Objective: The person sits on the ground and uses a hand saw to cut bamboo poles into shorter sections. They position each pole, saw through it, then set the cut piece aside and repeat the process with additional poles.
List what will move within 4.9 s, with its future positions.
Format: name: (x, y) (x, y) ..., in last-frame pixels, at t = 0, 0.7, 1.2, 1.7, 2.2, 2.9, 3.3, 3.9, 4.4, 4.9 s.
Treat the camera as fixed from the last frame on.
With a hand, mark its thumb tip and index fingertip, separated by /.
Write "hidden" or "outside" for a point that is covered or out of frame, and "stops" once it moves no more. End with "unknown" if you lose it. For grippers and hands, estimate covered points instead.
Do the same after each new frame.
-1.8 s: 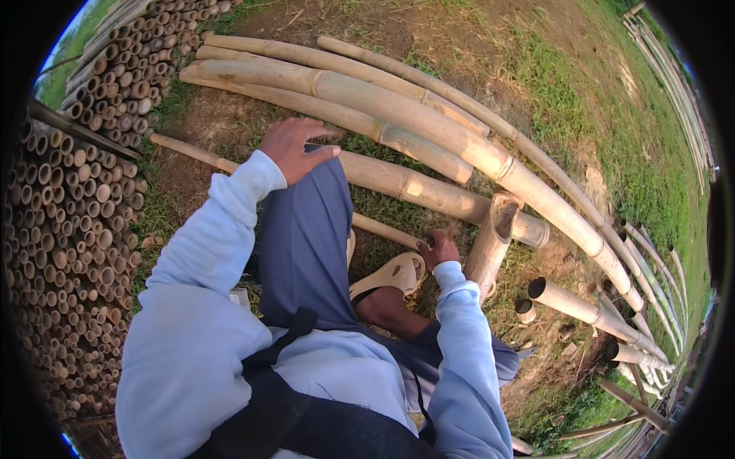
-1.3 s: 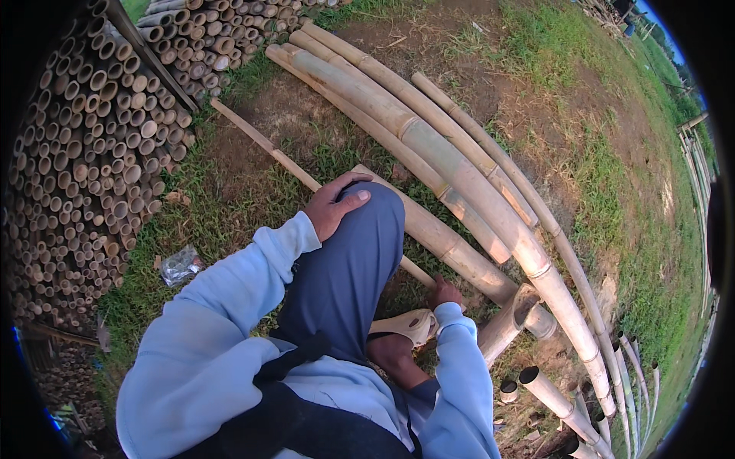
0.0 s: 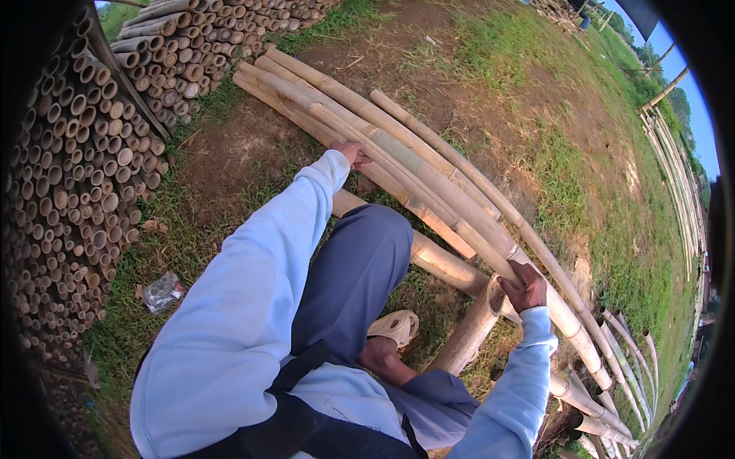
hand saw with orange handle: (497, 416) (497, 416) (497, 416) (497, 416) (497, 416) (497, 416) (492, 419) (464, 422) (499, 452) (539, 314)
thin bamboo measuring stick: (390, 168) (415, 164) (408, 153) (420, 154) (469, 191) (470, 193) (461, 192) (470, 190) (467, 187) (443, 181)
left hand: (363, 141)/(362, 144) (468, 204)/(469, 183) (483, 250)/(498, 221) (496, 244)/(494, 218) (486, 243)/(491, 212) (471, 244)/(487, 215) (470, 241)/(483, 213) stops
right hand: (502, 284)/(510, 262) (500, 267)/(512, 250) (507, 263)/(516, 246) (515, 250)/(523, 235) (500, 247)/(508, 234) (496, 251)/(505, 234) (507, 415)/(505, 417) (394, 416)/(396, 420) outside (512, 347)/(513, 347)

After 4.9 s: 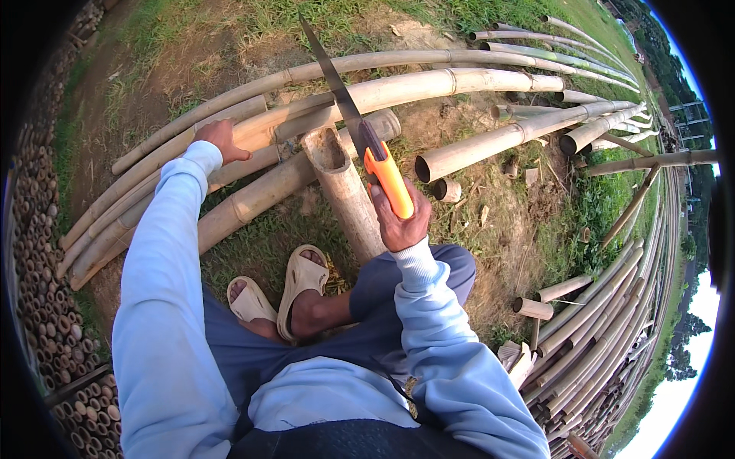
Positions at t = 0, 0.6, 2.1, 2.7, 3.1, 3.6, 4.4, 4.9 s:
hand saw with orange handle: (359, 129) (358, 162) (326, 97) (326, 94) (286, 135) (285, 150) (345, 237) (351, 244)
long thick bamboo pole: (358, 99) (358, 99) (358, 99) (310, 114) (277, 152) (285, 161) stops
thin bamboo measuring stick: (157, 181) (156, 184) (182, 191) (224, 275) stops
left hand: (247, 156)/(231, 132) (242, 161)/(230, 128) (245, 179)/(240, 127) (253, 159)/(247, 119) (228, 193)/(224, 157) (240, 203)/(231, 173) (234, 208)/(227, 175) (235, 208)/(226, 175)
right hand: (374, 190)/(379, 185) (375, 237)/(379, 224) (349, 150)/(354, 152) (350, 151)/(356, 154) (322, 193)/(324, 189) (320, 206)/(324, 201) (362, 296)/(362, 279) (373, 305)/(373, 282)

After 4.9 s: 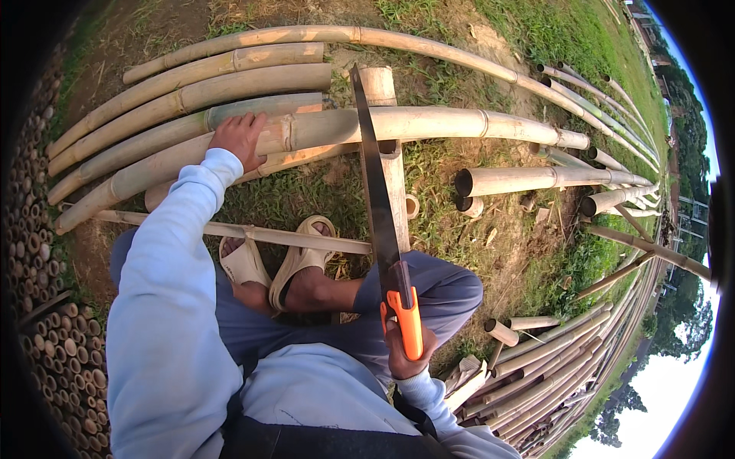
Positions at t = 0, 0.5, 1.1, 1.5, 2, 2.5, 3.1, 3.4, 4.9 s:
hand saw with orange handle: (387, 241) (385, 252) (375, 130) (387, 132) (383, 141) (379, 191) (375, 140) (364, 137) (368, 179)
right hand: (392, 308)/(397, 286) (387, 310)/(392, 288) (364, 205)/(370, 201) (381, 208)/(381, 212) (373, 219)/(376, 221) (373, 265)/(379, 272) (365, 207)/(371, 215) (359, 208)/(361, 210) (370, 258)/(372, 247)

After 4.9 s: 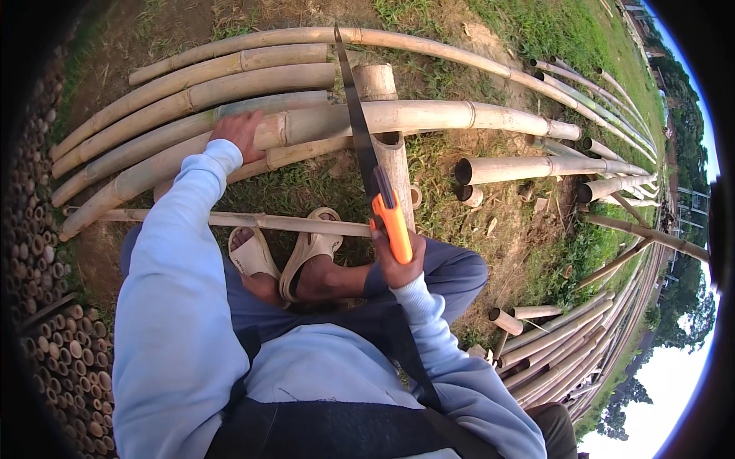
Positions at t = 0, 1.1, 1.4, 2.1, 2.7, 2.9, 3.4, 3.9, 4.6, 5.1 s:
hand saw with orange handle: (371, 166) (362, 113) (377, 228) (363, 121) (365, 165) (368, 219) (353, 110) (358, 107) (356, 110) (355, 127)
long thick bamboo pole: (339, 120) (340, 116) (330, 120) (340, 117) (340, 119) (325, 118) (330, 110) (328, 114) (323, 112) (338, 118)
left hand: (260, 152)/(259, 115) (260, 149)/(262, 112) (257, 154)/(255, 117) (263, 149)/(262, 112) (258, 150)/(258, 112) (253, 154)/(249, 117) (267, 144)/(266, 96) (254, 102)/(255, 92) (253, 143)/(243, 108) (277, 149)/(270, 112)
right hand: (376, 240)/(377, 231) (358, 181)/(361, 186) (383, 291)/(386, 276) (359, 188)/(362, 189) (365, 233)/(368, 228) (375, 291)/(376, 281) (354, 172)/(357, 176) (360, 157)/(363, 159) (353, 172)/(360, 164) (358, 192)/(358, 184)

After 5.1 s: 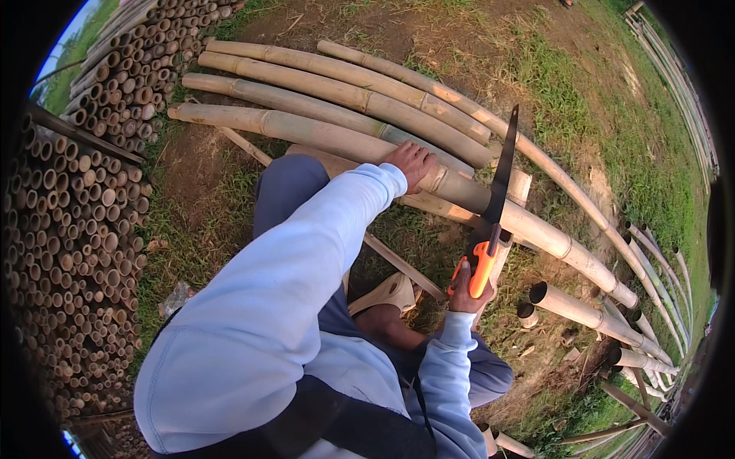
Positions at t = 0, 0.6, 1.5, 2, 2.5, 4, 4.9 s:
hand saw with orange handle: (494, 212) (472, 290) (462, 300) (464, 298) (467, 290) (494, 208) (499, 218)
right hand: (467, 262)/(469, 257) (446, 340)/(450, 334) (434, 353)/(442, 343) (436, 349)/(443, 340) (438, 343)/(446, 334) (461, 257)/(464, 259) (470, 261)/(477, 260)

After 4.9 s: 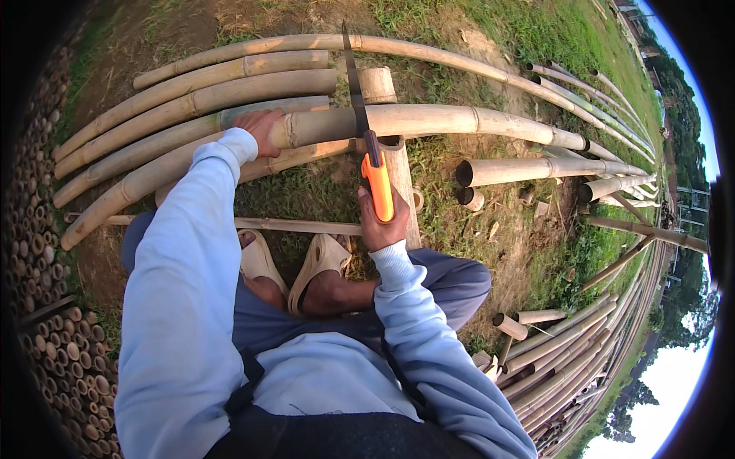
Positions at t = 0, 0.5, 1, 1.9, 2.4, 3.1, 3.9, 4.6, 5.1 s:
hand saw with orange handle: (365, 132) (381, 226) (385, 230) (370, 151) (373, 204) (376, 175) (381, 247) (375, 167) (377, 153)
right hand: (361, 192)/(369, 186) (383, 280)/(386, 270) (388, 300)/(391, 290) (351, 225)/(361, 219) (357, 285)/(369, 279) (373, 250)/(376, 248) (370, 259)/(372, 255) (374, 227)/(377, 232) (368, 214)/(372, 221)

